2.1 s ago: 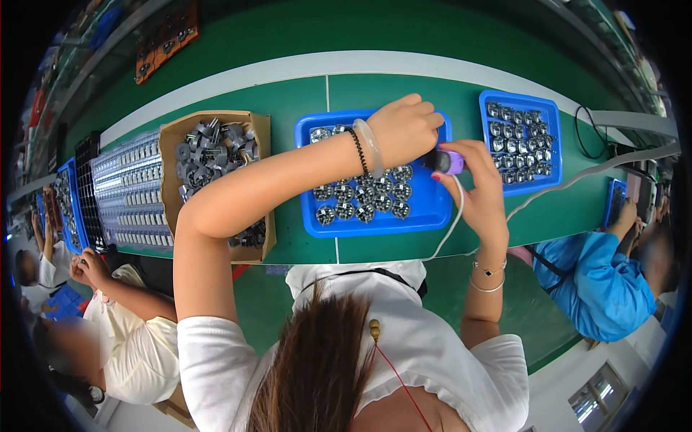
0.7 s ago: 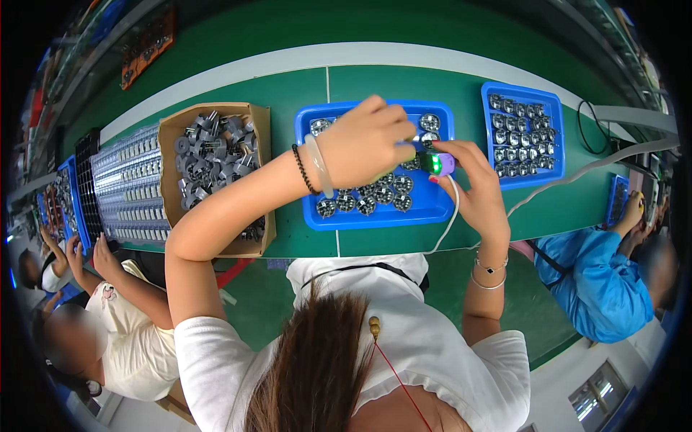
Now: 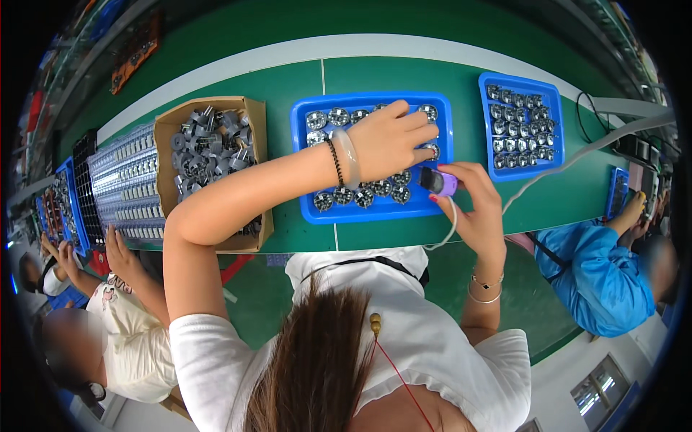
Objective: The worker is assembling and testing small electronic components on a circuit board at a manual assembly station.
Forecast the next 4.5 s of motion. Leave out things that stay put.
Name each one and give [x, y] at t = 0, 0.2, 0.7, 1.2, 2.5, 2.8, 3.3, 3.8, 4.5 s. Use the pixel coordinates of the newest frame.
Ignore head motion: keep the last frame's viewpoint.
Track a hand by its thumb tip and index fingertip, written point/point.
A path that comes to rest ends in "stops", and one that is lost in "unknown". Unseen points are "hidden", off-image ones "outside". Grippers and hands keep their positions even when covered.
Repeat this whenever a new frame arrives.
purple and black corded tester: [439, 181] [433, 181] [473, 184] [429, 203] [418, 116] [438, 132] [417, 130] [420, 158] [453, 167]
round circuit module: [401, 176] [406, 173] [411, 171] [427, 169] stops
round circuit module: [400, 194] [400, 194] [400, 194] [407, 193] [427, 194] stops
round circuit module: hidden hidden [382, 113] [382, 113] [387, 118] [403, 114] stops
round circuit module: hidden hidden hidden hidden [378, 134] [378, 134] [387, 133] [410, 135] [407, 132]
left hand: [408, 156]/[425, 150] [405, 156]/[418, 151] [391, 177]/[396, 173] [388, 186]/[407, 181] [367, 119]/[391, 115] [377, 117]/[398, 113] [360, 130]/[383, 131] [385, 135]/[409, 134] [374, 154]/[390, 152]
right hand: [433, 198]/[442, 168] [427, 197]/[436, 168] [462, 198]/[480, 173] [426, 216]/[435, 189] [418, 132]/[425, 104] [440, 143]/[452, 115] [414, 146]/[421, 119] [416, 172]/[426, 145] [445, 180]/[464, 156]

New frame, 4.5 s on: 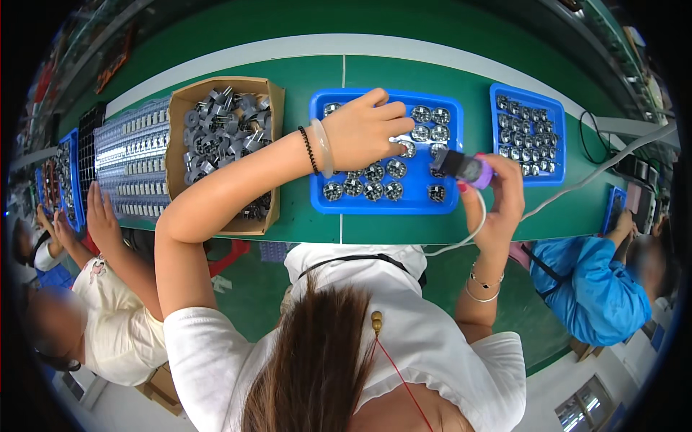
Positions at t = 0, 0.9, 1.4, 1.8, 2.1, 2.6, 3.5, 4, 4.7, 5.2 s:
purple and black corded tester: [464, 167] [454, 196] [428, 191] [479, 179] [421, 117] [421, 118] [406, 148] [429, 171] [437, 165] [407, 190]
round circuit module: [405, 149] [422, 153] stops
round circuit module: [396, 170] [413, 168] [421, 170] stops
round circuit module: [394, 191] [394, 191] [405, 188] [409, 192] [421, 192] stops
round circuit module: [389, 116] [389, 116] [389, 116] [389, 116] [389, 116] [394, 120] [405, 113] stops
round circuit module: hidden hidden hidden hidden hidden [375, 136] [382, 149] [399, 146] [403, 142] [403, 142]
round circuit module: hidden hidden hidden hidden hidden [379, 172] [379, 172] [379, 172] [394, 165] [406, 163]
left hand: [387, 152]/[402, 151] [393, 171]/[412, 169] [384, 185]/[389, 183] [387, 195]/[401, 192] [379, 175]/[398, 170] [369, 123]/[383, 120] [360, 151]/[373, 147] [367, 147]/[399, 146] [364, 169]/[385, 163] [363, 173]/[383, 169]
right hand: [455, 180]/[475, 157] [455, 204]/[470, 178] [429, 204]/[432, 175] [471, 190]/[491, 162] [421, 134]/[424, 102] [418, 134]/[421, 105] [412, 164]/[409, 132] [434, 182]/[439, 148] [436, 181]/[440, 152] [412, 204]/[409, 174]

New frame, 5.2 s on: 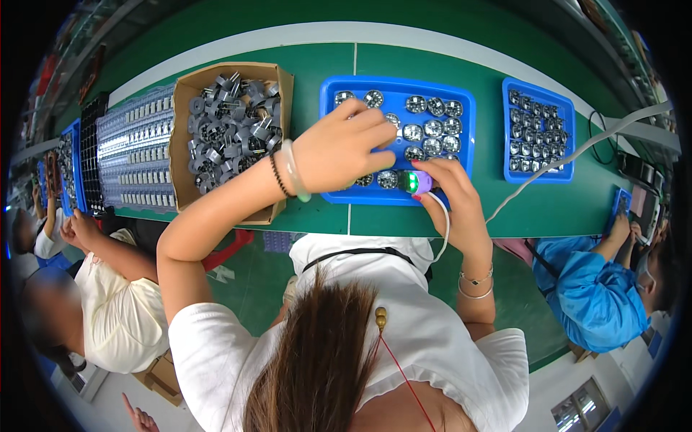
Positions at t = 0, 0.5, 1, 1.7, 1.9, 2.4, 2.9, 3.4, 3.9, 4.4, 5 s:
purple and black corded tester: [415, 181] [471, 176] [449, 129] [471, 159] [437, 160] [464, 147] [461, 175] [468, 187] [495, 186] [475, 178] [481, 164]
round circuit module: [387, 179] [395, 181] [410, 182] stops
round circuit module: [390, 122] [390, 122] [410, 130] [411, 132] [394, 142] [409, 146] [423, 150] [431, 162] [440, 178] [441, 175] [415, 164]
left hand: [371, 163]/[391, 159] [373, 186]/[391, 182] [395, 135]/[391, 122] [388, 141]/[391, 135] [375, 155]/[379, 149] [418, 154]/[410, 152] [401, 159]/[408, 153] [412, 170]/[417, 164] [432, 189]/[432, 180] [434, 193]/[437, 182] [389, 120]/[393, 113]
right hand: [419, 196]/[417, 165] [468, 188]/[483, 158] [450, 145]/[460, 113] [449, 150]/[450, 134] [421, 153]/[416, 136] [446, 136]/[446, 132] [435, 164]/[440, 145] [448, 167]/[453, 164] [527, 183]/[506, 149] [507, 187]/[492, 146] [460, 174]/[489, 150]

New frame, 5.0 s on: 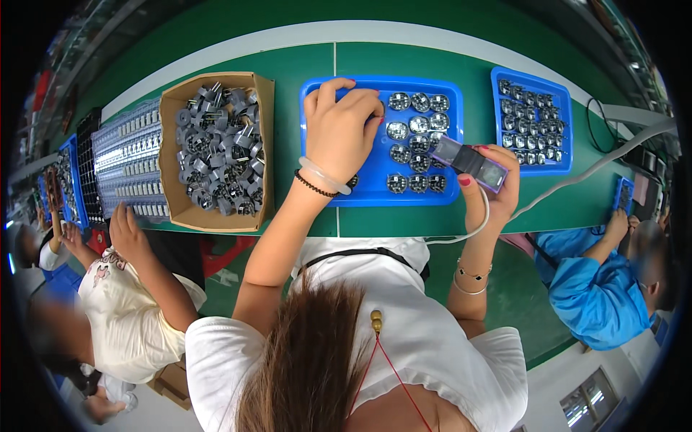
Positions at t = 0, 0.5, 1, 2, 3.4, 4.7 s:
purple and black corded tester: [472, 163] [472, 170] [469, 174] [429, 122] [384, 136] [388, 152]
round circuit module: [402, 166] [382, 158] [393, 165] [398, 168] stops
round circuit module: [348, 119] [348, 119] [348, 119] hidden [351, 124] [380, 124]
left hand: [375, 120]/[378, 113] [376, 168]/[379, 162] [387, 176]/[392, 169] [358, 115]/[351, 103] [346, 113]/[355, 104] [349, 149]/[355, 139]
right hand: [449, 175]/[481, 148] [455, 182]/[482, 154] [447, 186]/[475, 161] [413, 141]/[429, 103] [373, 150]/[382, 119] [383, 168]/[389, 136]

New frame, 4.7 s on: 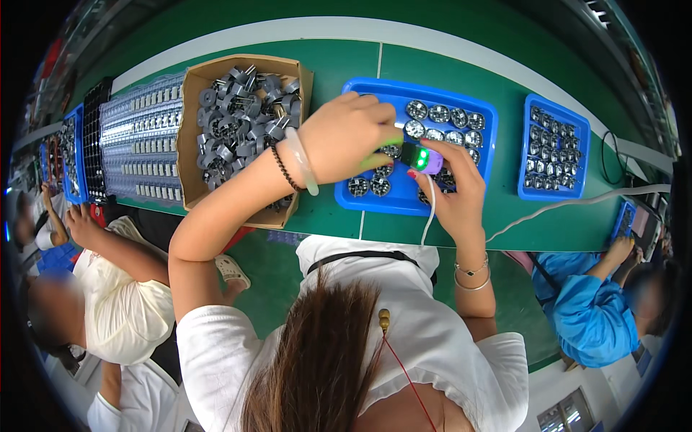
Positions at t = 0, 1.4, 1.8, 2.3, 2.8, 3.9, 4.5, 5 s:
purple and black corded tester: [422, 159] [431, 178] [438, 174] [441, 175] [455, 155] [432, 202] [423, 199] [448, 194]
round circuit module: [391, 152] hidden hidden hidden hidden [418, 146] stops
round circuit module: [383, 168] [396, 169] [400, 158] hidden hidden [415, 164] stops
round circuit module: [379, 186] [379, 186] [379, 186] [379, 186] [379, 186] [379, 186] [398, 188] [406, 186]
left hand: [383, 150]/[391, 141] [385, 179]/[402, 155] [389, 171]/[407, 143] [393, 181]/[406, 159] [413, 164]/[416, 149] [389, 164]/[398, 154] [382, 200]/[386, 195] [383, 200]/[399, 187]
right hand: [414, 173]/[425, 143] [418, 193]/[436, 162] [425, 188]/[450, 160] [429, 187]/[449, 160] [449, 166]/[464, 142] [423, 218]/[441, 188] [418, 211]/[429, 185] [436, 209]/[457, 177]

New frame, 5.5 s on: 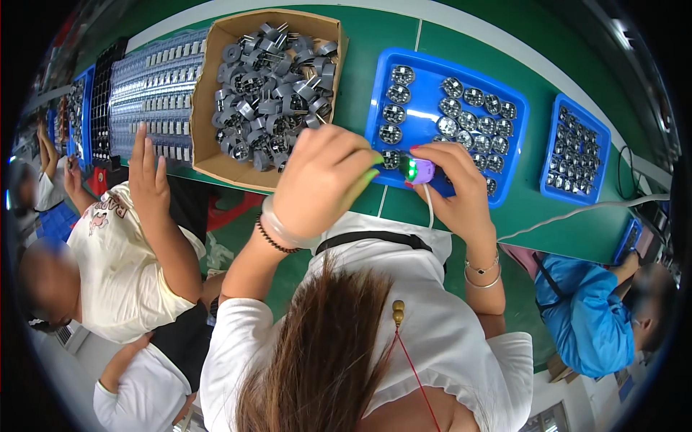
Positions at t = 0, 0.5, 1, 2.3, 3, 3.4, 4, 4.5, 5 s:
purple and black corded tester: [416, 170] [470, 151] [428, 149] [429, 128] [445, 105] [442, 111] [464, 79] [448, 86] [539, 150]
round circuit module: [390, 160] [399, 159] [412, 166] stops
round circuit module: [389, 134] [389, 134] [402, 138] [414, 147] stops
round circuit module: [394, 113] [394, 113] [394, 113] [403, 119] [421, 126] stops
round circuit module: [398, 94] [398, 94] [398, 94] [398, 94] [398, 94] [412, 106] [425, 101] stops
round circuit module: [402, 76] [402, 76] [402, 76] [402, 76] [402, 76] [402, 76] [402, 76] [417, 85] [431, 83]
left hand: [367, 174]/[376, 159] [386, 177]/[399, 168] [387, 157]/[393, 144] [381, 138]/[387, 121] [412, 142]/[417, 131] [403, 119]/[409, 107] [411, 112]/[417, 109] [408, 99]/[410, 83] [424, 92]/[426, 86]
right hand: [416, 183]/[415, 152] [456, 166]/[475, 137] [424, 164]/[430, 133] [427, 145]/[434, 114] [439, 122]/[455, 91] [437, 128]/[447, 95] [457, 96]/[471, 65] [442, 102]/[451, 69] [553, 158]/[556, 133]

